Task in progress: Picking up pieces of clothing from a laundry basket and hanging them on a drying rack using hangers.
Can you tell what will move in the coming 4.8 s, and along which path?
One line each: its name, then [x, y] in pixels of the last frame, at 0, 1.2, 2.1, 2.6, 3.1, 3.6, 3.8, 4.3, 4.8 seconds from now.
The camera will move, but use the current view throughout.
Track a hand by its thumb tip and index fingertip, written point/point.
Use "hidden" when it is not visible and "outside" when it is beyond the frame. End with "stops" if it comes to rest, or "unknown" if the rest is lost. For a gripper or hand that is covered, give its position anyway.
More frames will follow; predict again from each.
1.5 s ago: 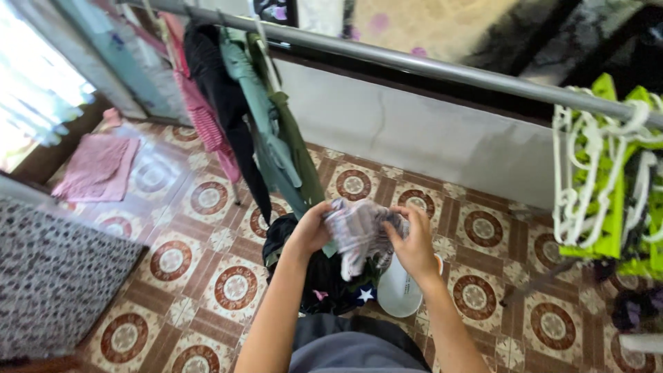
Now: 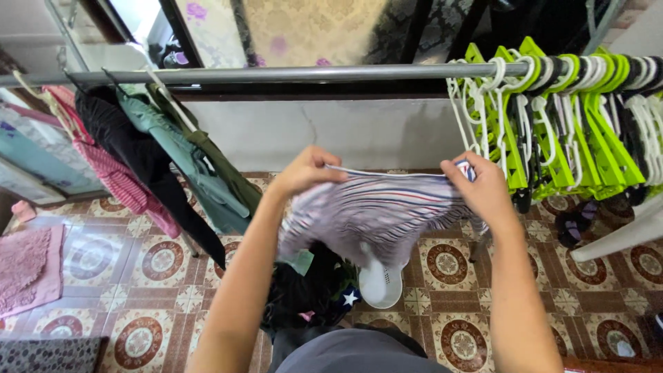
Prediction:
striped lilac and white top: [378, 207] [415, 224] [403, 210] [362, 216] [326, 228] [295, 231] [286, 231] [267, 217] [239, 220]
thin black hanger: hidden [514, 142] [554, 212] [435, 199] [370, 195] [336, 194] [333, 188] [302, 161] [242, 147]
left hand: [345, 178]/[332, 183] [429, 196]/[423, 197] [408, 180]/[404, 185] [360, 195]/[359, 196] [322, 204]/[323, 204] [316, 209]/[324, 193] [306, 192]/[305, 167] [256, 171]/[249, 165] [193, 174]/[185, 171]
right hand: [442, 165]/[449, 169] [509, 125]/[522, 122] [549, 228]/[552, 225] [447, 201]/[445, 198] [385, 195]/[382, 188] [345, 192]/[341, 186] [344, 183]/[341, 178] [298, 198]/[298, 188] [274, 214]/[276, 204]

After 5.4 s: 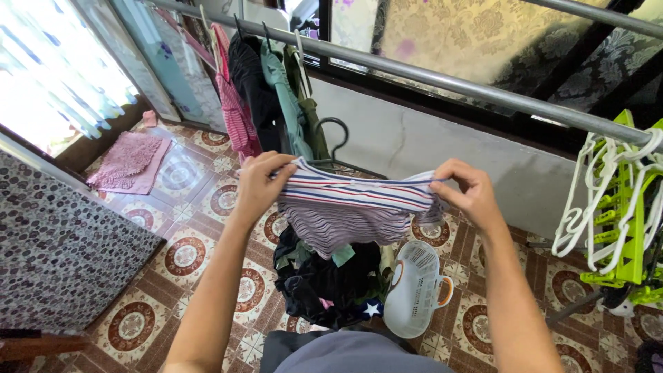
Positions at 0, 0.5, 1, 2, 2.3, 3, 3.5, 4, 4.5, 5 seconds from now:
striped lilac and white top: [352, 207] [363, 207] [423, 208] [366, 129] [346, 135] [339, 136] stops
thin black hanger: [331, 171] [374, 163] [437, 164] [360, 94] [339, 89] [331, 76] stops
left hand: [293, 165]/[292, 160] [333, 161]/[328, 156] [369, 154]/[361, 137] [368, 142]/[363, 124] [344, 140]/[338, 117] [336, 159]/[341, 147] [291, 253]/[293, 248] [290, 280]/[290, 277] [292, 290]/[293, 288] [300, 279]/[302, 276]
right hand: [432, 186]/[433, 184] [409, 170]/[412, 161] [482, 176]/[484, 178] [378, 122]/[374, 111] [347, 111]/[349, 103] [322, 146]/[318, 135] [307, 237]/[305, 237] [309, 261]/[304, 258] [313, 264]/[312, 264] [337, 253]/[336, 255]

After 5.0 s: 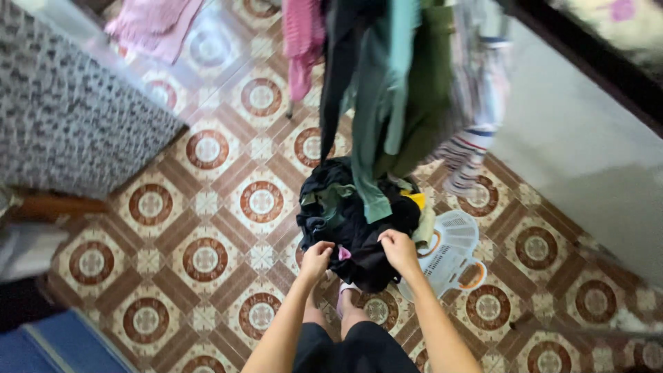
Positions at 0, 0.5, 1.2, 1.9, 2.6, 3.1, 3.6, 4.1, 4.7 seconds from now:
black top: [371, 243] [436, 241] [562, 316] outside [630, 347] [533, 322] [565, 331] [539, 316] [530, 331]
left hand: [331, 246]/[333, 242] [380, 243]/[388, 229] [631, 318]/outside outside outside outside outside outside outside
right hand: [384, 237]/[380, 238] [544, 290]/[542, 295] outside outside outside outside outside outside outside

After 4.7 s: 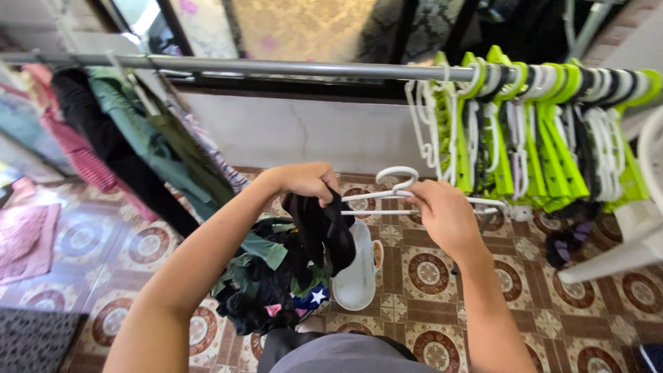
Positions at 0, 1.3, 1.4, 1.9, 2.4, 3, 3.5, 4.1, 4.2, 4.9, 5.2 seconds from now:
black top: [323, 230] [253, 225] [257, 229] [259, 233] [300, 202] [304, 213] [296, 193] [318, 202] [322, 195] [247, 142] [230, 134]
white hanger: [399, 202] [290, 177] [292, 177] [243, 166] [267, 176] [289, 163] [301, 162] [312, 153] [309, 148] [228, 93] [220, 88]
left hand: [327, 202]/[326, 206] [243, 181]/[219, 191] [246, 184]/[223, 194] [189, 174]/[174, 199] [215, 182]/[205, 196] [230, 165]/[226, 187] [203, 141]/[190, 168] [267, 172]/[262, 164] [270, 161]/[265, 153] [246, 157]/[220, 123] [237, 166]/[211, 131]
right hand: [416, 196]/[406, 192] [303, 186]/[309, 181] [286, 193]/[282, 185] [316, 218]/[310, 216] [362, 149]/[361, 147] [337, 171]/[347, 172] [342, 169]/[350, 168] [348, 160]/[361, 166] [343, 157]/[357, 163] [250, 121]/[251, 118] [234, 120]/[238, 119]

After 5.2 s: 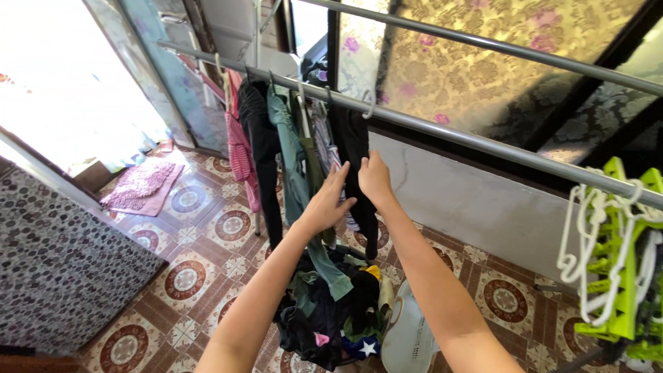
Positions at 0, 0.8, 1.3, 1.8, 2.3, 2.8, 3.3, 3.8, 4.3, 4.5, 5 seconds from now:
white hanger: [366, 124] hidden hidden hidden hidden hidden hidden [343, 110] stops
dark grey shorts with logo: [300, 337] [300, 337] [300, 337] [296, 317] [310, 304] [310, 278] [411, 277] [502, 280] [460, 278] [434, 255] [410, 236]
left hand: [354, 201]/[346, 162] [314, 256]/[318, 237] [288, 343]/[289, 333] [290, 362]/[292, 355] [297, 349]/[299, 344] [280, 313]/[288, 316] [363, 296]/[372, 273] [439, 298]/[443, 272] [432, 183]/[430, 191] [475, 190]/[476, 202] [459, 195]/[456, 201]
right hand: [363, 156]/[365, 155] [315, 241]/[315, 237] [314, 318]/[320, 313] [297, 310]/[301, 310] [318, 281]/[313, 281] [342, 258]/[330, 252] [437, 227]/[415, 220] [583, 228]/[562, 218] [507, 277]/[523, 273] [463, 298]/[475, 284] [421, 271]/[430, 232]

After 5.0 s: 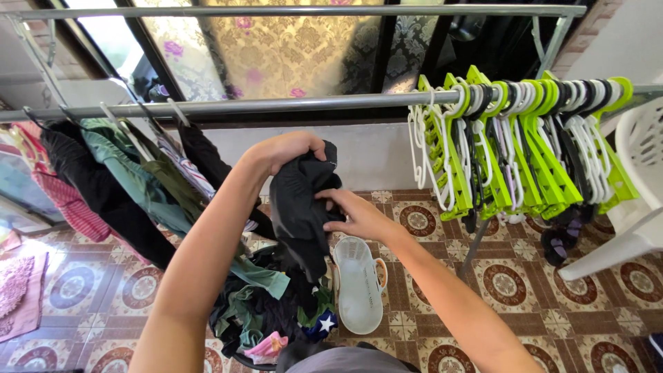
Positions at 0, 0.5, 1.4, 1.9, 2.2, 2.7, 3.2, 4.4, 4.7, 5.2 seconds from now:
dark grey shorts with logo: [306, 207] [330, 213] [367, 257] [383, 233] [401, 243] [376, 247] [388, 239] [322, 236] [284, 252] [242, 253]
thick black hanger: hidden hidden hidden [461, 167] [454, 162] [457, 162] [494, 178] [447, 186] [410, 158] [290, 182]
left hand: [322, 154]/[323, 160] [285, 139]/[272, 125] [384, 209]/[385, 210] [400, 196]/[394, 202] [404, 192]/[400, 199] [401, 198]/[394, 204] [405, 203]/[396, 207] [339, 212]/[336, 206] [289, 203]/[280, 195] [273, 187]/[273, 187]
right hand: [324, 231]/[317, 195] [346, 185]/[349, 186] [451, 168]/[452, 176] [455, 151]/[460, 153] [458, 152]/[452, 149] [456, 145]/[467, 143] [491, 208]/[495, 202] [465, 192]/[468, 190] [410, 162]/[420, 146] [292, 189]/[295, 184]

